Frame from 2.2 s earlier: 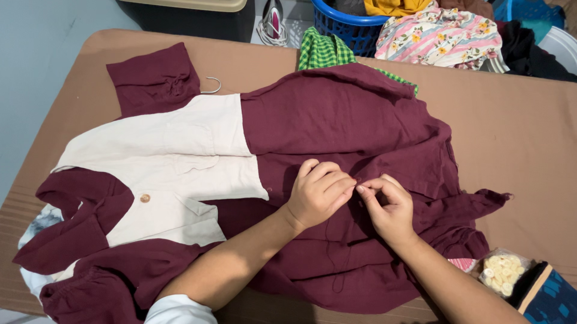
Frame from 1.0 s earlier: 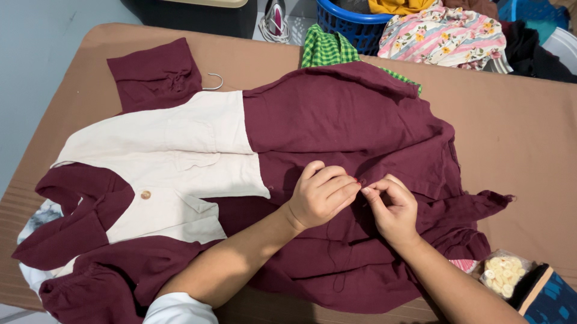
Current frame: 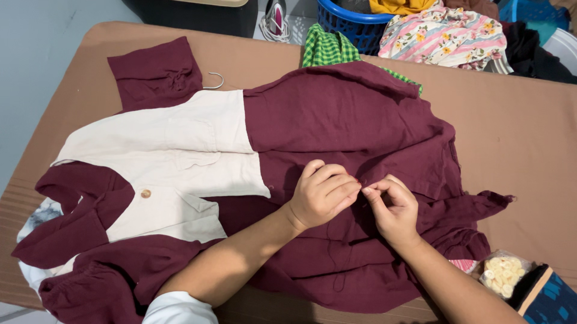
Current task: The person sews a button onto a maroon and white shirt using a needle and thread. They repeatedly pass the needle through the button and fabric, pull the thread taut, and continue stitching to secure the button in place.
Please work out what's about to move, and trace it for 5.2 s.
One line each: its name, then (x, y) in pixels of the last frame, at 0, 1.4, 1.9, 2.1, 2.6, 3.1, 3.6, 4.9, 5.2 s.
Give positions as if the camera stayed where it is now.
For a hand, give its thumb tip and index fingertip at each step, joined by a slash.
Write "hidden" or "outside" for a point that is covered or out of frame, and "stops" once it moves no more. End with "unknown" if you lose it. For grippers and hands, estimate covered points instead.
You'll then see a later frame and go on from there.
sewing needle with thread: (362, 187) (362, 187) (358, 183) (354, 177) (358, 184) (359, 192) (365, 180) (461, 196) (436, 192)
left hand: (358, 189)/(358, 184) (358, 190)/(358, 187) (353, 181)/(351, 178) (349, 178)/(348, 174) (350, 187)/(350, 182) (352, 193)/(353, 191) (354, 195)/(358, 190) (355, 196)/(359, 191) (351, 184)/(351, 181)
right hand: (365, 189)/(369, 190) (368, 190)/(372, 185) (367, 188)/(373, 183) (359, 197)/(373, 187) (354, 197)/(372, 181) (357, 198)/(370, 192) (372, 181)/(370, 184) (481, 197)/(478, 200) outside/(574, 238)

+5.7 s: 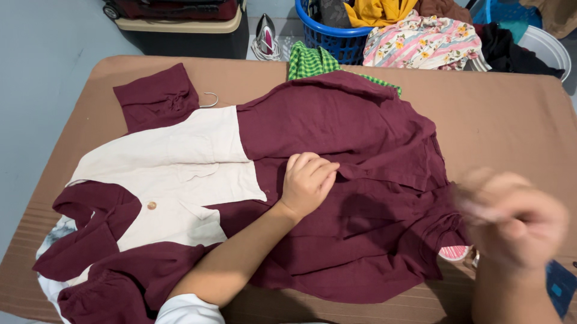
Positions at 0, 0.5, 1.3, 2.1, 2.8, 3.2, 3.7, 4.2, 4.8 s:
sewing needle with thread: (380, 173) (357, 172) (351, 176) (350, 176) (350, 176) (343, 184) (344, 184) (343, 179) (343, 173)
left hand: (334, 171)/(336, 166) (340, 178)/(342, 175) (339, 181)/(342, 176) (342, 182)/(345, 178) (344, 182)/(346, 179) (341, 176)/(341, 172) (339, 179)/(343, 180) (326, 161)/(326, 163) (335, 169)/(336, 169)
right hand: (508, 223)/(488, 217) (375, 179)/(365, 170) (371, 179)/(358, 172) (366, 178)/(355, 174) (360, 178)/(359, 174) (351, 190)/(351, 182) (351, 184)/(349, 179) (347, 248)/(348, 250) (347, 181)/(348, 172)

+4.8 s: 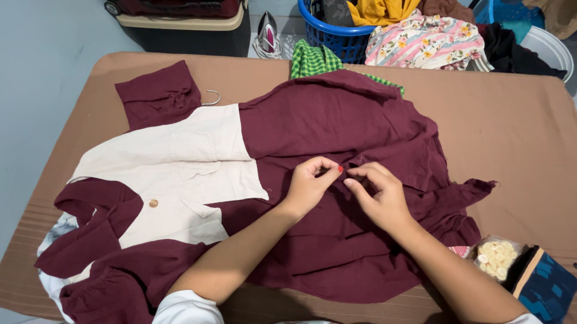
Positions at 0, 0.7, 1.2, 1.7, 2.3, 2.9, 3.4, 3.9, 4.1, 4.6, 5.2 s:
sewing needle with thread: (346, 174) (341, 203) (345, 188) (348, 174) (345, 195) (350, 172) (348, 171) (350, 173) (350, 175) (353, 185) (350, 179)
left hand: (338, 169)/(339, 170) (336, 165)/(336, 166) (336, 164)/(336, 164) (343, 175)/(344, 171) (339, 169)/(339, 168) (338, 168)/(341, 166) (339, 170)/(343, 167) (343, 175)/(342, 170) (343, 176)/(340, 173) (348, 185)/(348, 180) (346, 185)/(347, 179)
right hand: (350, 181)/(352, 172) (347, 207)/(348, 206) (354, 197)/(355, 199) (350, 181)/(356, 177) (348, 199)/(351, 197) (358, 180)/(356, 172) (359, 179)/(356, 173) (360, 182)/(356, 173) (358, 183)/(356, 176) (356, 188)/(357, 187) (364, 186)/(370, 178)

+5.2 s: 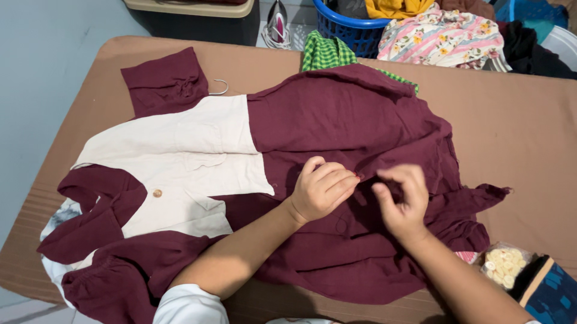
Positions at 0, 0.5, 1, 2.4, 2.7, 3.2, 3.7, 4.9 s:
sewing needle with thread: (360, 177) (360, 181) hidden (384, 169) (409, 171) (397, 176) (385, 181) (370, 179)
right hand: (374, 184)/(381, 176) (365, 186)/(364, 177) (425, 158)/(425, 160) (385, 186)/(385, 183) (413, 190)/(410, 192) (573, 293)/(556, 290) (393, 191)/(395, 178) (383, 185)/(380, 179)

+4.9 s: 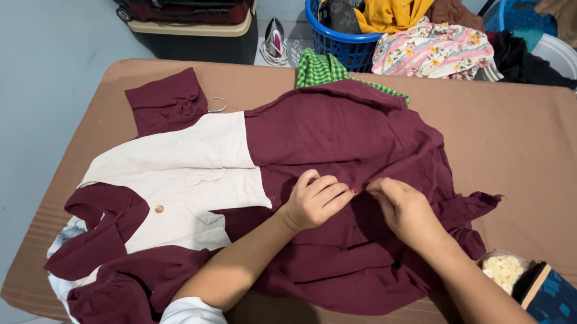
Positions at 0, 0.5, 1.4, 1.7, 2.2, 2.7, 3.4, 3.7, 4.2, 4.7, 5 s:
sewing needle with thread: (363, 191) (358, 192) (355, 189) (358, 186) (350, 197) (346, 191) (346, 191) (346, 192) (351, 196) (341, 239) (360, 192)
left hand: (346, 195)/(350, 191) (345, 198)/(350, 193) (346, 196)/(350, 190) (349, 195)/(350, 191) (349, 191)/(349, 188) (346, 187)/(342, 185) (346, 185)/(341, 185) (345, 184)/(340, 184) (348, 191)/(348, 189) (337, 178)/(336, 178) (338, 178)/(337, 178)
right hand: (377, 196)/(373, 190) (372, 194)/(368, 188) (372, 193)/(361, 186) (370, 185)/(364, 179) (369, 189)/(365, 179) (349, 202)/(359, 193) (437, 161)/(438, 145) (388, 172)/(394, 163) (358, 198)/(357, 194) (361, 239)/(361, 241) (368, 199)/(362, 189)

